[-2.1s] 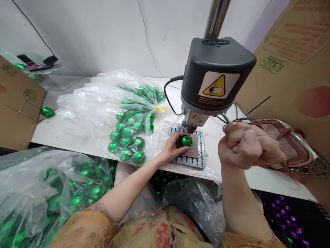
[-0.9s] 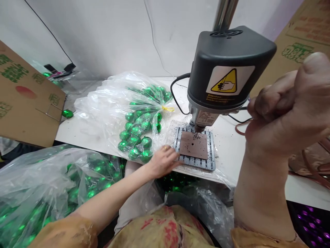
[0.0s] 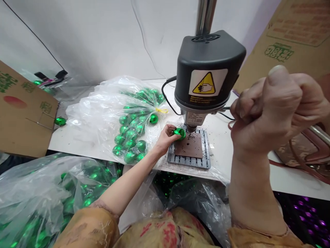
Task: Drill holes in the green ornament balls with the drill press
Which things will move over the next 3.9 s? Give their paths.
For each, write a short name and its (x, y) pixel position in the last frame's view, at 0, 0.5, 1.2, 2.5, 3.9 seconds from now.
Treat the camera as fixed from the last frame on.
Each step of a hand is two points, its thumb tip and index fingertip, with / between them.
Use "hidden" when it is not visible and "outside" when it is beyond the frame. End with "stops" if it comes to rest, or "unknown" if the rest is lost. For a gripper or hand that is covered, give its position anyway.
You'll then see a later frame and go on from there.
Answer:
green ornament ball: (179, 134) (184, 134) (191, 141) (191, 140) hidden
green ornament ball: (153, 119) (153, 119) (153, 119) (153, 119) (169, 124)
metal drill press feed lever: (228, 108) (229, 108) (229, 108) (227, 115) (229, 109)
left hand: (182, 135)/(176, 129) (187, 138)/(181, 130) (192, 148)/(185, 138) (192, 147)/(186, 136) (169, 123)/(167, 118)
right hand: (275, 72)/(260, 112) (273, 75)/(263, 115) (271, 78)/(264, 117) (232, 136)/(245, 153) (271, 86)/(254, 124)

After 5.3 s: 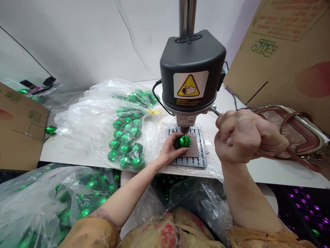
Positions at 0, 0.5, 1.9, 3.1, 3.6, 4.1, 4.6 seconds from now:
green ornament ball: hidden hidden (143, 128) (177, 135) (183, 140) (185, 142) (185, 142)
left hand: (189, 148)/(183, 136) (188, 149)/(183, 136) (153, 131)/(149, 128) (179, 136)/(174, 129) (187, 147)/(182, 134) stops
right hand: (236, 121)/(242, 142) (221, 135)/(236, 151) (254, 80)/(240, 117) (252, 83)/(247, 119) (251, 84)/(246, 119) (237, 107)/(242, 135) (228, 129)/(245, 148)

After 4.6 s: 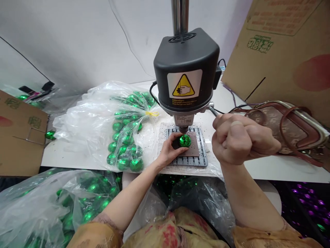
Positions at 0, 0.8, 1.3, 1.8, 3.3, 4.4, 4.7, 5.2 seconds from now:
green ornament ball: (139, 127) (139, 127) (139, 127) hidden (184, 140) (185, 140) (185, 141) (174, 187)
left hand: (188, 148)/(182, 136) (185, 149)/(177, 139) (165, 159)/(166, 153) (140, 129)/(143, 127) (189, 146)/(183, 135) (188, 147)/(182, 136) (189, 146)/(183, 135) (180, 203)/(183, 193)
right hand: (226, 127)/(244, 146) (245, 67)/(241, 112) (250, 68)/(241, 111) (247, 76)/(239, 117) (246, 84)/(244, 122) (221, 132)/(235, 147) (232, 117)/(241, 141) (251, 59)/(240, 107)

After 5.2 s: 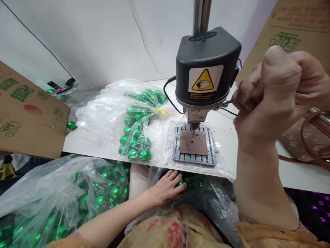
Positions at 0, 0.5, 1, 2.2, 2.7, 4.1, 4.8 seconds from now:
metal drill press feed lever: (229, 102) (227, 103) (228, 103) (232, 101) (231, 101) (228, 110) (229, 103)
left hand: (185, 198)/(188, 188) (150, 124)/(155, 123) (154, 124)/(154, 121) (187, 138)/(189, 130) (195, 143)/(191, 131) (197, 146)/(191, 133) (193, 148)/(185, 138)
right hand: (274, 53)/(257, 101) (269, 62)/(258, 105) (268, 72)/(254, 111) (268, 74)/(260, 113) (269, 74)/(260, 112) (239, 124)/(254, 143) (268, 46)/(264, 91)

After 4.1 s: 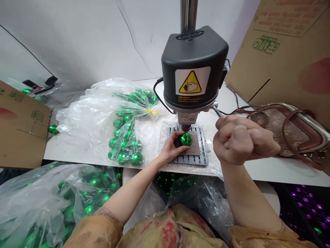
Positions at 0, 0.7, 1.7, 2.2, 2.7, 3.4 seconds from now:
green ornament ball: (186, 140) (179, 143) hidden hidden hidden hidden
green ornament ball: hidden hidden hidden hidden (164, 133) (183, 139)
metal drill press feed lever: (218, 112) (218, 107) (217, 105) (216, 104) (216, 104) (220, 103)
left hand: (190, 147)/(183, 134) (185, 149)/(177, 139) (141, 130)/(144, 127) (145, 128)/(145, 124) (165, 132)/(164, 125) (186, 144)/(183, 132)
right hand: (229, 128)/(243, 145) (254, 49)/(251, 94) unknown

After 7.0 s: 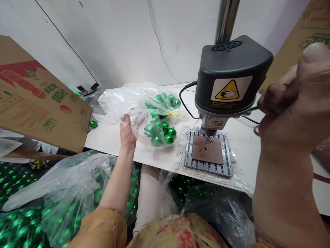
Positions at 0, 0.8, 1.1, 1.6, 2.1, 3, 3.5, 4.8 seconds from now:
green ornament ball: (172, 132) (176, 136) (180, 135) (181, 138) (184, 137) (206, 141) (211, 143) (209, 144)
metal drill press feed lever: (254, 109) (255, 109) (255, 109) (254, 109) (256, 108) (259, 107) (260, 108) (252, 117)
right hand: (306, 53)/(287, 91) (313, 56)/(291, 96) (315, 54)/(294, 101) (315, 58)/(292, 103) (314, 58)/(295, 103) (314, 59)/(301, 106) (310, 62)/(299, 106) (259, 137)/(278, 158)

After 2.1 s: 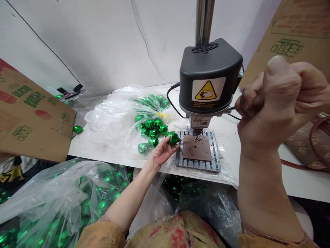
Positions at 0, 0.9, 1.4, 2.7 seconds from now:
green ornament ball: (172, 138) (194, 140) (198, 142) (198, 143)
metal drill press feed lever: (233, 108) (236, 107) (236, 108) (232, 116)
left hand: (172, 134)/(175, 136) (196, 146)/(191, 134) (202, 150)/(196, 137) (201, 151)/(195, 138)
right hand: (275, 62)/(264, 103) (275, 63)/(269, 105) (272, 66)/(267, 106) (238, 135)/(255, 153)

